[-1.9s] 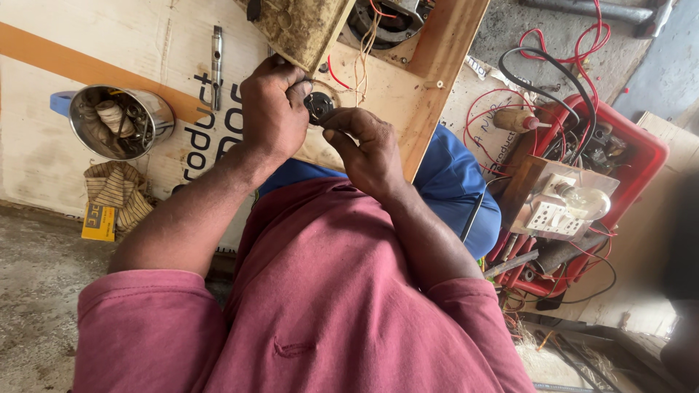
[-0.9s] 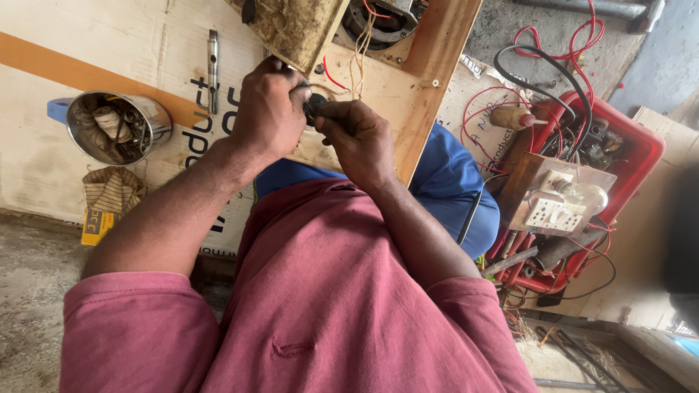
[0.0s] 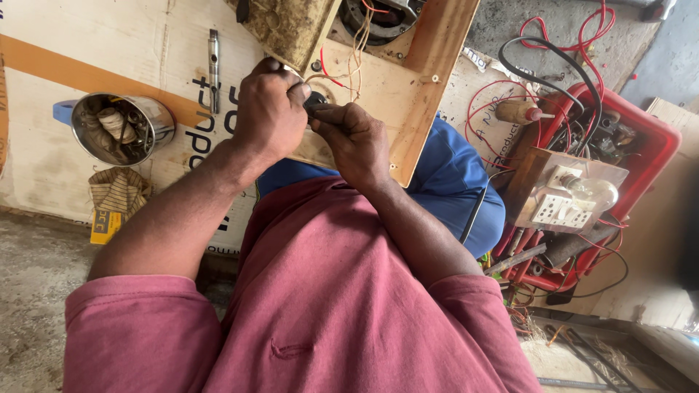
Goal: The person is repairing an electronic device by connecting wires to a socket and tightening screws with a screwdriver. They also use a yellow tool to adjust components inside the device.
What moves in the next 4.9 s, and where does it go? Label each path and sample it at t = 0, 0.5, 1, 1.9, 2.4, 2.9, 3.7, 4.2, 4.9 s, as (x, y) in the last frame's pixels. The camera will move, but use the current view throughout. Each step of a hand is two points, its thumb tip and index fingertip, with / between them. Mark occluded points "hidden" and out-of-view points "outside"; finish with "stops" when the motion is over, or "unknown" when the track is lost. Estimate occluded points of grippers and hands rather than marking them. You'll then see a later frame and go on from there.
left hand: (303, 86)/(300, 95) (293, 82)/(297, 65) (306, 90)/(300, 88) (304, 86)/(297, 102) (300, 81)/(296, 95) (304, 84)/(298, 85) (305, 84)/(298, 88) (306, 86)/(298, 96) (307, 86)/(301, 95)

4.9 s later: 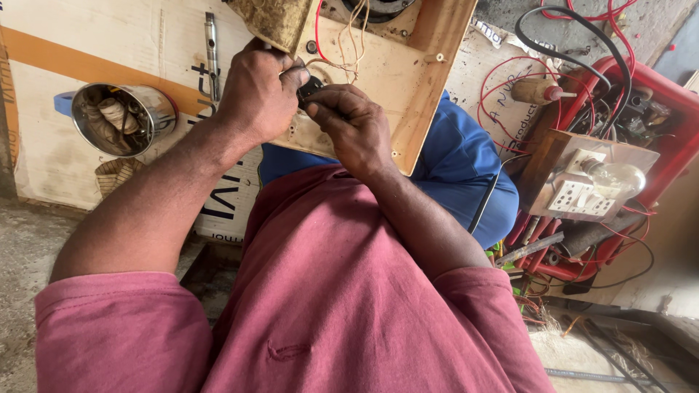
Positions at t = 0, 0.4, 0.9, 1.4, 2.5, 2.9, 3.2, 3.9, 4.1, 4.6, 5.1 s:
cream plastic appliance housing: (377, 51) (378, 52) (378, 54) (380, 51) (348, 44) (390, 50) (411, 66) (417, 62) stops
thin beige wires: (352, 43) (356, 45) (354, 44) (358, 45) hidden hidden (386, 61) (391, 65) stops
left hand: (302, 72)/(296, 81) (295, 72)/(294, 79) (298, 85)/(298, 72) (302, 88)/(301, 81) (291, 115)/(284, 106) (328, 120)/(325, 116) (332, 117)/(332, 103) (340, 112)/(340, 97) stops
right hand: (311, 110)/(310, 104) (334, 108)/(334, 102) (342, 94)/(337, 90) (342, 96)/(339, 98) (299, 129)/(299, 121) (361, 119)/(355, 117) (368, 122)/(367, 111) (367, 119)/(364, 105) (363, 123)/(356, 107) (356, 123)/(355, 109) (354, 123)/(353, 118)

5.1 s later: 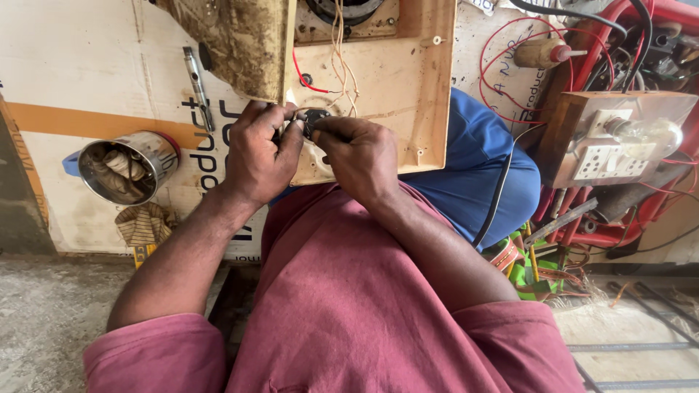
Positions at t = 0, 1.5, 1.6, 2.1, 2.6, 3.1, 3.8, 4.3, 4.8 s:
right hand: (317, 132)/(317, 125) (309, 128)/(315, 122) (308, 127)/(319, 122) (311, 126)/(327, 123) (320, 139)/(323, 123) (308, 135)/(304, 118) stops

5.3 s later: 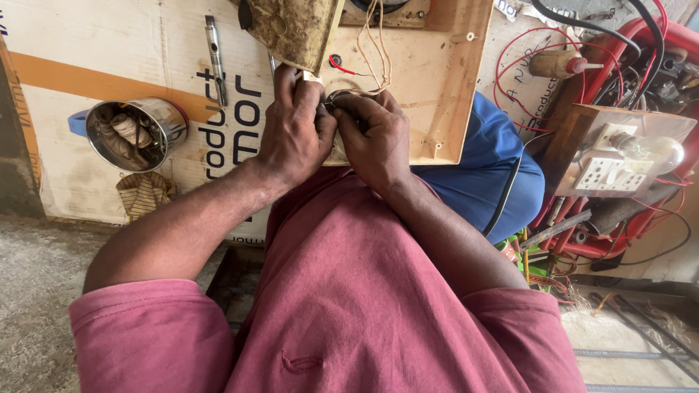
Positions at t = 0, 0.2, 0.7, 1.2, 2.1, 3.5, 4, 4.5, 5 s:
cream plastic appliance housing: (401, 44) (401, 44) (403, 45) (403, 46) (399, 47) (397, 48) (400, 48) (388, 44) (383, 43)
thin beige wires: (375, 50) (375, 51) (377, 52) (378, 53) (372, 54) (376, 57) (378, 45) (364, 45) (355, 44)
left hand: (323, 107)/(316, 90) (320, 107)/(316, 93) (318, 107)/(316, 99) (317, 111)/(312, 99) (323, 109)/(316, 99) (314, 103)/(313, 103) (314, 120)/(310, 109) (313, 115)/(313, 122) (313, 116)/(316, 120)
right hand: (340, 114)/(339, 99) (340, 114)/(338, 99) (338, 111)/(339, 99) (339, 111)/(340, 100) (339, 113)/(337, 100) (337, 108)/(349, 106) (352, 101)/(353, 79) (337, 109)/(336, 103) (336, 106)/(336, 104)

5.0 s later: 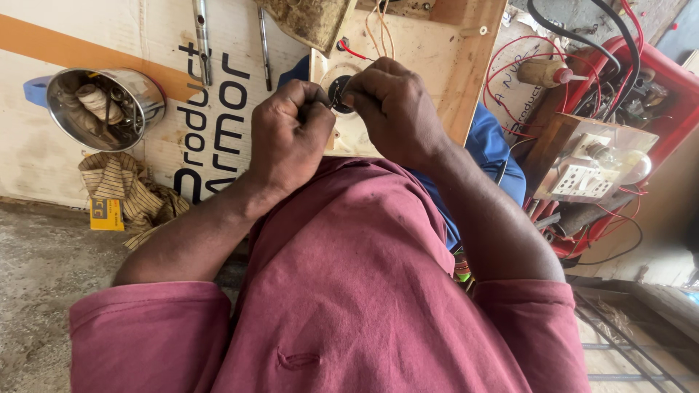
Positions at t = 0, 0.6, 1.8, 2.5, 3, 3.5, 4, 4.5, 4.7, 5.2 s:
thin beige wires: (379, 33) (381, 29) (375, 49) (383, 38) (382, 33) (382, 37) (388, 37) (386, 39) (385, 36) (390, 35)
left hand: (325, 105)/(328, 110) (334, 125)/(339, 108) (333, 95)/(334, 83) (335, 100)/(337, 90) (325, 98)/(332, 72) (330, 91)/(337, 75) (335, 97)/(332, 87) (333, 117)/(337, 107) (338, 113)/(340, 103) (327, 106)/(332, 90)
right hand: (351, 97)/(350, 95) (373, 85)/(367, 72) (343, 113)/(337, 107) (350, 90)/(349, 81) (343, 80)/(351, 74) (357, 95)/(351, 83) (357, 96)/(358, 79) (358, 94)/(356, 71) (357, 96)/(358, 71) (353, 115)/(355, 85)

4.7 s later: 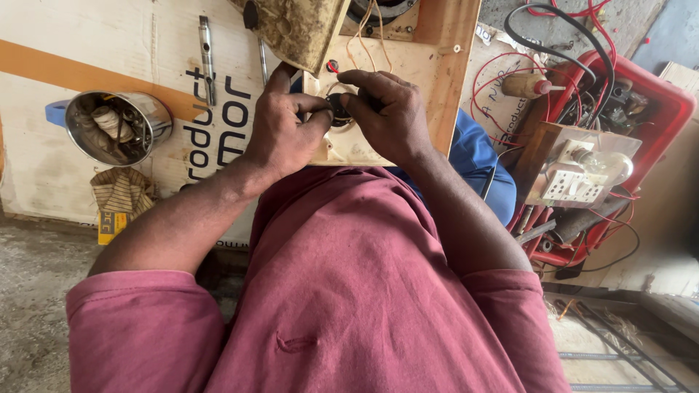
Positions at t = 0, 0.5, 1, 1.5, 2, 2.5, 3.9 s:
left hand: (329, 116)/(330, 107) (319, 109)/(323, 95) (316, 101)/(326, 84) (312, 94)/(319, 65) (317, 104)/(317, 94) (324, 109)/(321, 101) (311, 103)/(320, 89)
right hand: (346, 99)/(345, 77) (342, 117)/(343, 90) (337, 90)/(337, 82) (330, 87)/(330, 76) (343, 105)/(330, 89) (341, 110)/(334, 93) (327, 100)/(327, 90)

